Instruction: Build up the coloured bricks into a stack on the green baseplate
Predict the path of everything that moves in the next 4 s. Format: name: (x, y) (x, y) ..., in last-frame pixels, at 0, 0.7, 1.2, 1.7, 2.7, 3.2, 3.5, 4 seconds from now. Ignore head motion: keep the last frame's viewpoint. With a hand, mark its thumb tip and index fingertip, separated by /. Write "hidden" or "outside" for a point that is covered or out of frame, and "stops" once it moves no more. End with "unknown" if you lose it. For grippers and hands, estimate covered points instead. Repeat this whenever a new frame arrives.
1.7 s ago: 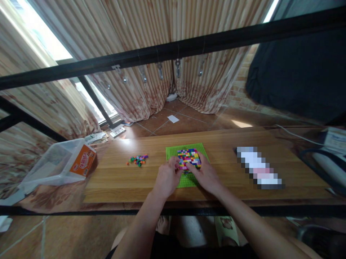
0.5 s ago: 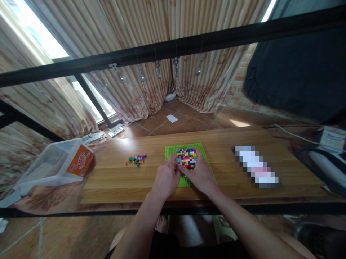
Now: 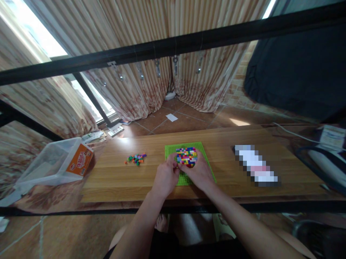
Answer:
left hand: (177, 167)/(179, 155) (180, 169)/(180, 155) (177, 171)/(178, 156) (138, 165)/(135, 166) (168, 155)/(170, 152) (173, 150)/(177, 149) (175, 149)/(178, 149) (174, 150)/(178, 146)
right hand: (180, 163)/(194, 148) (182, 163)/(196, 150) (182, 163)/(196, 150) (186, 159)/(195, 151) (194, 153)/(194, 150) stops

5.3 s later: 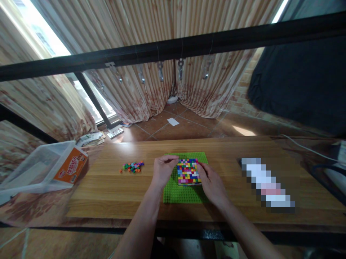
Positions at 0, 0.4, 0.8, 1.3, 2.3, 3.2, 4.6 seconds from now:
small orange brick: hidden hidden hidden hidden hidden (169, 156) (191, 166)
left hand: (178, 160)/(179, 158) (179, 160)/(179, 159) (178, 160)/(179, 156) (180, 158)/(183, 160) (142, 165)/(145, 166) (173, 158)/(171, 157) (196, 174)/(191, 168)
right hand: (199, 165)/(196, 164) (199, 165)/(195, 164) (199, 165)/(195, 165) (198, 166)/(196, 166) (198, 167)/(197, 167) (198, 166)/(194, 166) (193, 167)/(190, 169)

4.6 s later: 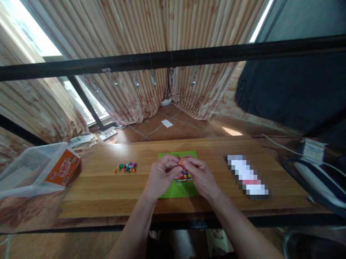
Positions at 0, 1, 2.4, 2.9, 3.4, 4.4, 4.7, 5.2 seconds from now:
small purple brick: hidden hidden hidden hidden (168, 160) (175, 160) (179, 157) (177, 157)
left hand: (185, 169)/(181, 164) (167, 164)/(170, 161) (168, 168)/(174, 160) (167, 167)/(171, 161) (168, 157)/(170, 159) (177, 159)/(177, 164) (173, 158)/(175, 161) (169, 158)/(173, 157)
right hand: (182, 163)/(180, 165) (184, 158)/(182, 157) (172, 158)/(165, 153) (174, 159)/(171, 148) (176, 161)/(172, 159) (177, 162)/(175, 161) (180, 159)/(179, 159) (178, 158)/(178, 158)

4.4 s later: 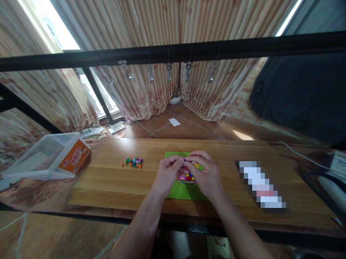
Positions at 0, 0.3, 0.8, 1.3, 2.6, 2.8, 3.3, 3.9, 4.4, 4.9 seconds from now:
left hand: (187, 159)/(186, 164) (182, 158)/(184, 160) (177, 157)/(181, 157) (179, 156)/(182, 160) (186, 156)/(185, 159) (186, 156)/(185, 159) (185, 155)/(186, 158) (185, 156)/(185, 158) (167, 156)/(167, 154) (138, 160)/(137, 157)
right hand: (186, 162)/(184, 161) (190, 159)/(188, 159) (186, 157)/(186, 158) (182, 158)/(181, 158) (192, 154)/(186, 160) (193, 153)/(188, 160) (193, 158)/(190, 155) stops

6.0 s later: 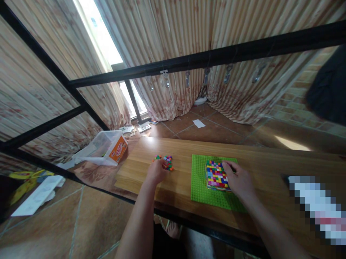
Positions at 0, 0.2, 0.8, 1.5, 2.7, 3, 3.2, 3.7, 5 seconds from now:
small purple brick: hidden hidden (197, 162) (218, 161) (212, 161) (211, 161) (211, 161) (211, 161) hidden
left hand: (167, 172)/(168, 170) (168, 171)/(169, 169) (195, 162)/(199, 162) (214, 162)/(221, 161) (207, 165)/(215, 157) (207, 165)/(212, 156) (207, 165)/(214, 157) (209, 165)/(215, 158) (176, 163)/(185, 160)
right hand: (224, 163)/(221, 164) (224, 163)/(221, 164) (225, 162)/(219, 162) (224, 162)/(219, 162) (214, 160)/(211, 161) (214, 160)/(211, 162) (214, 160)/(211, 162) (214, 161)/(211, 162) (223, 161)/(218, 163)

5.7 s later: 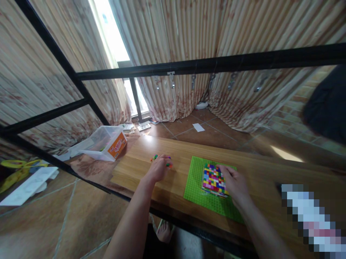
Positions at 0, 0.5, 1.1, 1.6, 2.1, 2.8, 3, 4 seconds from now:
small orange brick: hidden hidden (211, 165) (222, 162) (215, 165) hidden hidden hidden
small red brick: hidden hidden hidden (203, 160) hidden hidden hidden (211, 163)
left hand: (168, 168)/(173, 168) (191, 164)/(193, 165) (213, 167)/(212, 164) (205, 162)/(205, 161) (200, 167)/(206, 165) (202, 168)/(209, 167) (202, 168)/(208, 166) (213, 168)/(216, 159)
right hand: (221, 166)/(215, 167) (226, 164)/(220, 163) (212, 168)/(209, 165) (225, 163)/(220, 163) (218, 165)/(214, 165) (216, 166)/(211, 167) (216, 166)/(211, 166) (214, 166)/(210, 164)

